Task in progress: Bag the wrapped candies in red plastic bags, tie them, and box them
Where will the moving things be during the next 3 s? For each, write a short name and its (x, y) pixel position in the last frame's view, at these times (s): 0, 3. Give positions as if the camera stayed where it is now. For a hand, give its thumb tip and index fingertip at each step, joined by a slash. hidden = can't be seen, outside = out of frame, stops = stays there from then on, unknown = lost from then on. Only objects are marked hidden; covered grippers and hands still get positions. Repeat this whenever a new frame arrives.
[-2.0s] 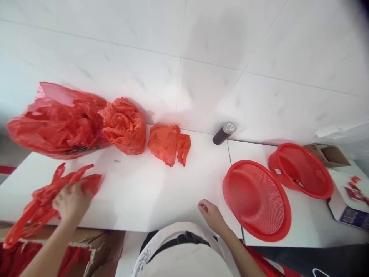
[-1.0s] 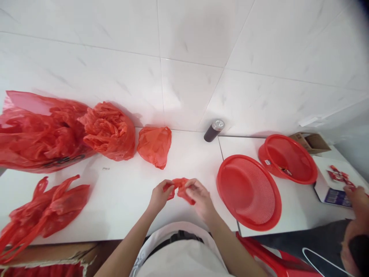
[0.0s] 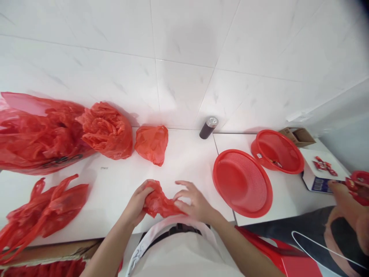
small red plastic bag: (160, 203) (156, 229)
red plastic colander basket: (278, 152) (197, 190)
left hand: (158, 188)/(156, 189) (167, 210)/(161, 221)
right hand: (179, 200)/(174, 195) (226, 216)/(220, 208)

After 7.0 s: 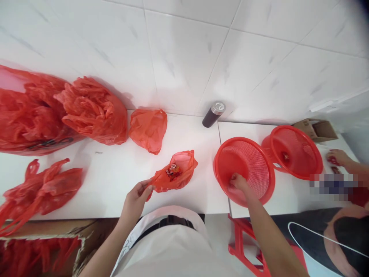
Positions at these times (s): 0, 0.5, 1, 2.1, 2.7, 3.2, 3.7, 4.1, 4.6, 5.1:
small red plastic bag: (175, 172) (172, 176) (167, 184) (153, 209) (149, 207) (151, 207) (157, 187) (147, 198) (132, 190) (81, 191)
left hand: (153, 185)/(152, 183) (148, 183)/(150, 187) (117, 193)/(118, 198) (155, 211)/(157, 221) (135, 201)/(145, 213) (139, 202)/(147, 199) (128, 214)/(136, 220) (98, 215)/(112, 223) (119, 211)/(124, 189) (67, 202)/(65, 190)
right hand: (231, 174)/(233, 175) (184, 164)/(186, 156) (212, 159)/(210, 161) (154, 218)/(148, 212) (154, 228)/(148, 232) (145, 202)/(140, 203) (187, 175)/(188, 181) (169, 174)/(171, 180) (167, 184)/(169, 186) (174, 186)/(175, 189)

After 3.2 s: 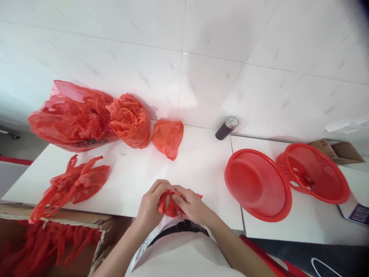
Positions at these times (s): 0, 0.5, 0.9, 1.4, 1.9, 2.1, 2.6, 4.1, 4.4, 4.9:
small red plastic bag: (171, 205) (174, 189) (166, 197) (149, 191) (107, 185) (104, 186) (99, 193) stops
small red plastic bag: (168, 138) (168, 138) (168, 138) (168, 138) (168, 138) (168, 138) (168, 137) (199, 181) (199, 185) (162, 212)
red plastic colander basket: (314, 173) (314, 173) (314, 173) (314, 173) (314, 173) (314, 173) (314, 173) (336, 149) (277, 154) (214, 181)
left hand: (166, 194)/(173, 192) (154, 206)/(159, 214) (132, 202)/(140, 213) (140, 206)/(146, 187) (99, 191)/(99, 181) (103, 184)/(96, 175) (173, 153)/(168, 153) (180, 168)/(173, 170) (187, 164)/(185, 166) (170, 190)/(170, 188)
right hand: (173, 193)/(167, 195) (204, 179)/(205, 186) (188, 176)/(189, 183) (185, 186)/(186, 189) (190, 189)/(191, 193) (187, 189)/(188, 193) (195, 191)/(194, 195) (309, 181)/(319, 184) (279, 204)/(278, 197) (237, 207)/(232, 197)

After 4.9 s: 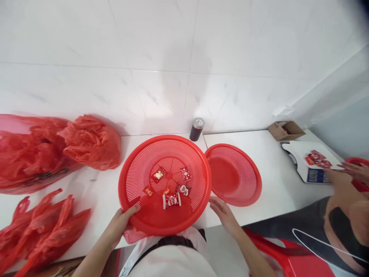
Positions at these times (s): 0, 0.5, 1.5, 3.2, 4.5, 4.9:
small red plastic bag: (136, 233) (144, 239) (158, 216) (151, 204) (150, 199) (149, 202)
red plastic colander basket: (165, 185) (169, 186) (151, 161) (181, 167) (216, 163) (216, 163)
left hand: (143, 206)/(144, 203) (147, 205)/(146, 206) (136, 194)/(136, 189) (135, 197)/(136, 191) (126, 209)/(136, 194) (119, 223)/(121, 219)
right hand: (211, 203)/(207, 194) (202, 197)/(195, 194) (183, 193)/(183, 202) (196, 183)/(201, 174) (189, 183)/(192, 184) (194, 182)/(196, 180)

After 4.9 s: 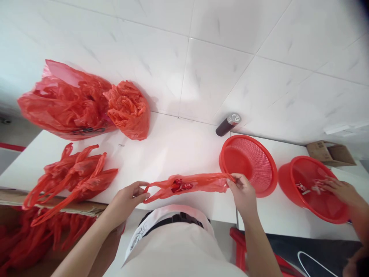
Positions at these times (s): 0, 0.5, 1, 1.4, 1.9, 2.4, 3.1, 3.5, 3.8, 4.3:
small red plastic bag: (187, 185) (187, 194) (184, 197) (182, 198) (181, 188) (175, 180) (184, 184) (184, 199) (179, 185) (177, 201)
left hand: (152, 192)/(150, 188) (158, 192)/(154, 202) (165, 192)/(169, 187) (166, 189)/(170, 181) (141, 174)/(139, 185) (188, 197)/(187, 201) (173, 194)/(184, 203) (174, 185)/(186, 177) (161, 194)/(168, 196) (164, 195)/(176, 206)
right hand: (227, 179)/(228, 177) (226, 193)/(226, 189) (216, 193)/(214, 190) (210, 190)/(209, 186) (220, 186)/(219, 180) (188, 202)/(180, 199) (189, 181)/(178, 174) (188, 185)/(186, 193) (221, 165)/(218, 173) (188, 197)/(187, 180)

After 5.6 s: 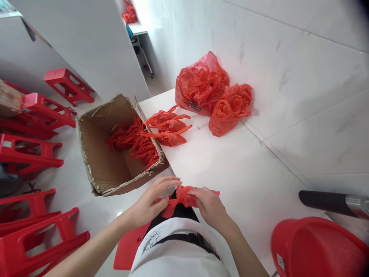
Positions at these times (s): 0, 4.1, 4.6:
small red plastic bag: (187, 196) (125, 144) (130, 153)
left hand: (166, 199)/(182, 185) (124, 146)/(125, 145) (133, 154)/(132, 154)
right hand: (197, 199)/(186, 196) (153, 153)/(149, 153) unknown

